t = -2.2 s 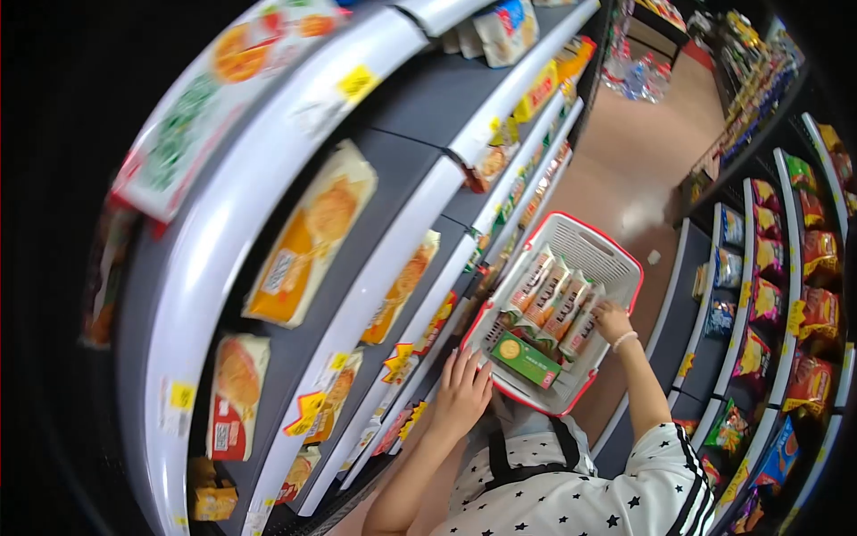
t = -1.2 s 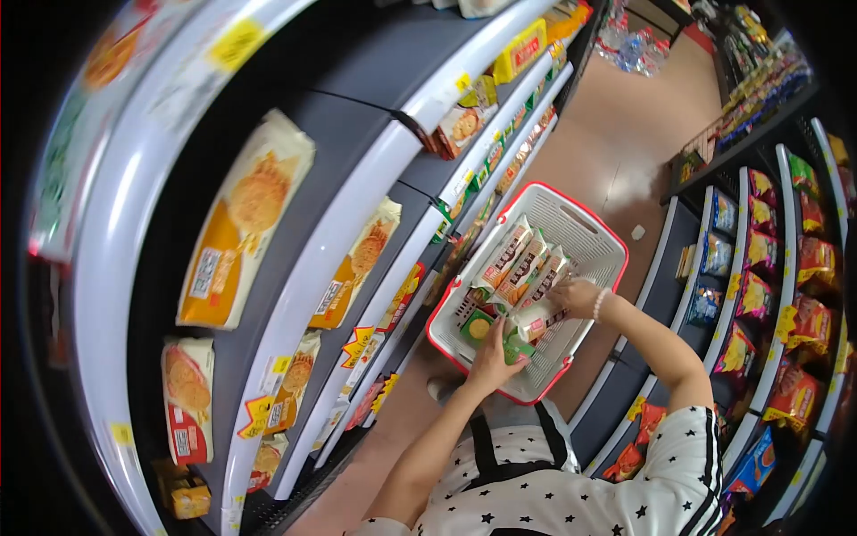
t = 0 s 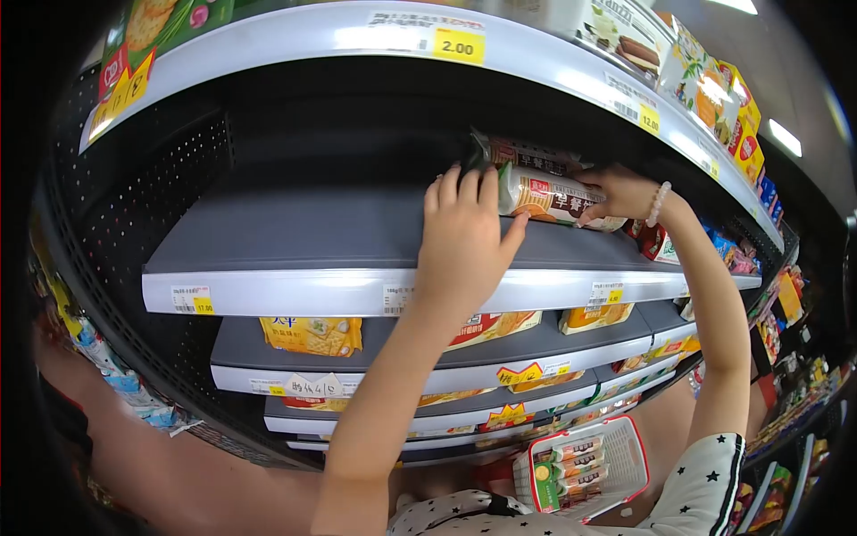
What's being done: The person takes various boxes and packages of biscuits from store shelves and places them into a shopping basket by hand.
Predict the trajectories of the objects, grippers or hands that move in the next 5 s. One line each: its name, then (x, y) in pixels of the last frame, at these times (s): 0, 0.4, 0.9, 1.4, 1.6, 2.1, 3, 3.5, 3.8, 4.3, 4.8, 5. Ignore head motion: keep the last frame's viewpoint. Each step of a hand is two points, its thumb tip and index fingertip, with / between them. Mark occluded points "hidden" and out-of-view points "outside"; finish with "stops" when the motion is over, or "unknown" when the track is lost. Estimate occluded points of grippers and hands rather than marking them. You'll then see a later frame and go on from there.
white and brown breakfast biscuit pack: (552, 197) (542, 181) (559, 179) stops
white and brown breakfast biscuit pack: (581, 480) (581, 480) (581, 480) (579, 481) (574, 486) (608, 458) (578, 215) (562, 202) (570, 197) stops
white and brown breakfast biscuit pack: (578, 465) (578, 465) (578, 465) (578, 465) (578, 465) (578, 465) (578, 465) (578, 465) (578, 465) (575, 464) (585, 466) (604, 465)
left hand: (524, 215)/(491, 170) (523, 217)/(497, 182) (584, 279)/(570, 248) (579, 482)/(581, 474) (574, 492)/(574, 485) (593, 467)/(596, 439) (554, 215)/(519, 204) (547, 214)/(510, 197) (553, 210)/(521, 185) (576, 479)/(579, 468) (573, 487)/(569, 470) (595, 469)/(592, 439)
right hand: (583, 228)/(572, 175) (569, 210)/(560, 156) (649, 397)/(652, 378) (595, 482)/(594, 469) (591, 479)/(589, 473) (623, 472)/(631, 453) (617, 246)/(635, 198) (599, 223)/(619, 182) (653, 391)/(657, 380) (586, 468)/(586, 455) (592, 474)/(600, 462) (602, 478)/(625, 455)

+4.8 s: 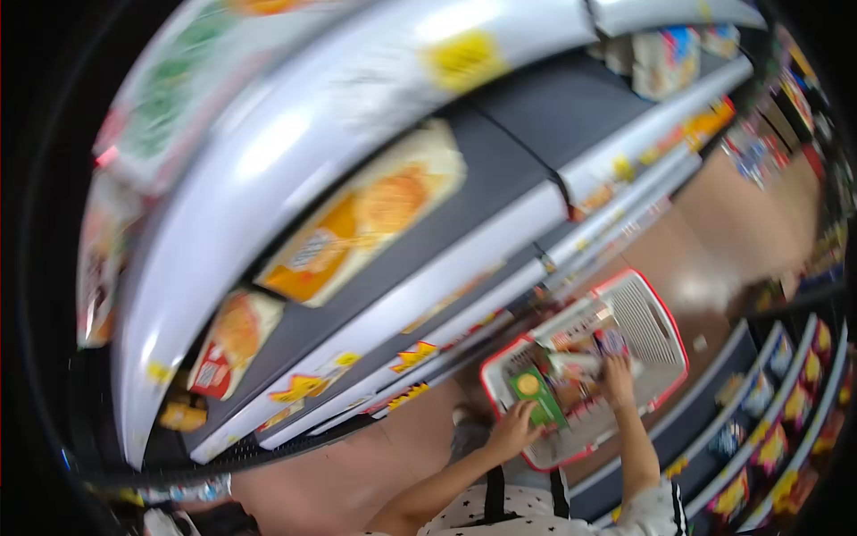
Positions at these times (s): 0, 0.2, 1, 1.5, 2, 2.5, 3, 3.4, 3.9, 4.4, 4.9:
white and brown breakfast biscuit pack: (584, 364) (579, 394) (98, 334) (99, 323) stops
white and brown breakfast biscuit pack: (573, 332) (573, 332) (573, 332) (573, 332) (573, 332) (574, 338) (504, 437) (112, 441) (58, 308) (55, 297) (55, 297)
left hand: (543, 427)/(535, 401) (540, 429)/(522, 387) (99, 398)/(93, 384) (139, 459)/(117, 457) (480, 411)/(481, 397) (532, 408)/(538, 394) (477, 465)/(437, 428) (132, 482)/(91, 456) (72, 378)/(68, 359) (71, 386)/(56, 371) (491, 432)/(488, 410)
right hand: (596, 374)/(604, 354) (583, 413)/(608, 381) (114, 375)/(52, 333) (223, 467)/(162, 437) (583, 353)/(586, 321) (587, 339)/(584, 327) (528, 442)/(528, 420) unknown

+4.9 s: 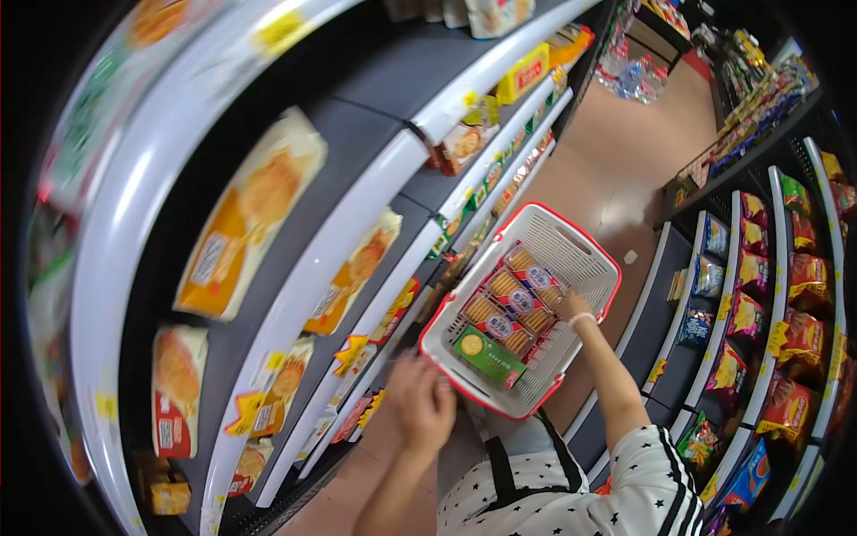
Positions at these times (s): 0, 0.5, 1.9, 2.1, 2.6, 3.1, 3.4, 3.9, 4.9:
clear tray of coconut biscuits: (537, 276) (535, 279) (550, 273) (550, 302) outside hidden hidden hidden hidden
left hand: (443, 389)/(428, 367) (541, 387)/(540, 371) (523, 384)/(519, 367) (489, 395)/(452, 366) unknown
right hand: (548, 302)/(567, 291) (537, 302)/(558, 282) (560, 298)/(568, 292) (557, 350)/(573, 310) unknown

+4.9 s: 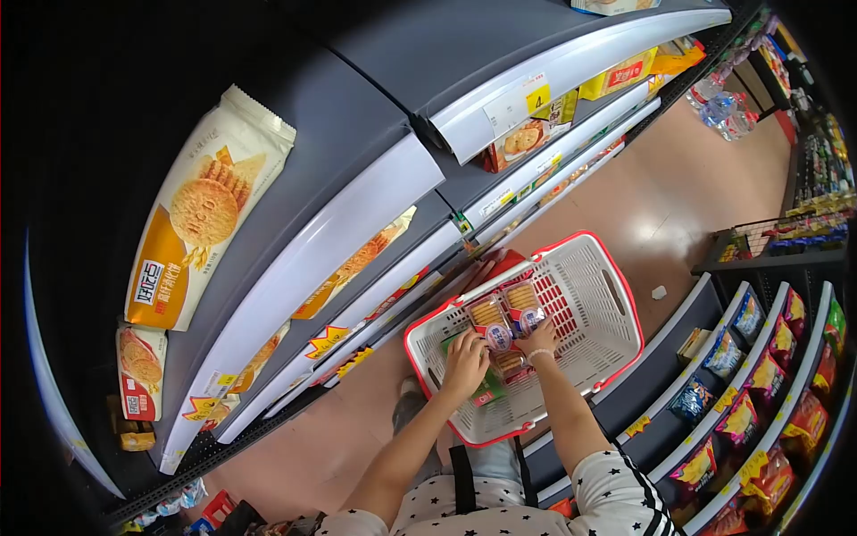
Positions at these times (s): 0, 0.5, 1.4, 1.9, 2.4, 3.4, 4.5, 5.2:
clear tray of coconut biscuits: (497, 335) (497, 335) (497, 335) (497, 335) (497, 335) (498, 333) (348, 508) hidden
left hand: (487, 354)/(485, 343) (488, 359)/(461, 323) unknown
right hand: (514, 342)/(551, 314) (526, 364)/(556, 337) unknown

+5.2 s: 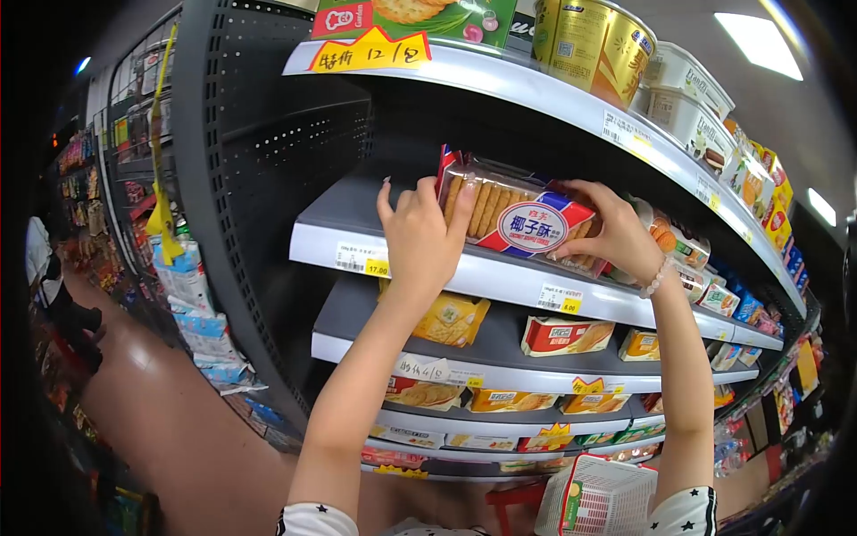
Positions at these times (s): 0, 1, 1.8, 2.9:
green biscuit box: (572, 505) (572, 505) (571, 497) (519, 457)
left hand: (469, 192)/(439, 190) (446, 195)/(418, 170) (593, 499)/(596, 477) (464, 469)/(440, 439)
right hand: (560, 256)/(567, 199) (626, 310)/(643, 285) (552, 515)/(580, 501) (572, 471)/(573, 459)

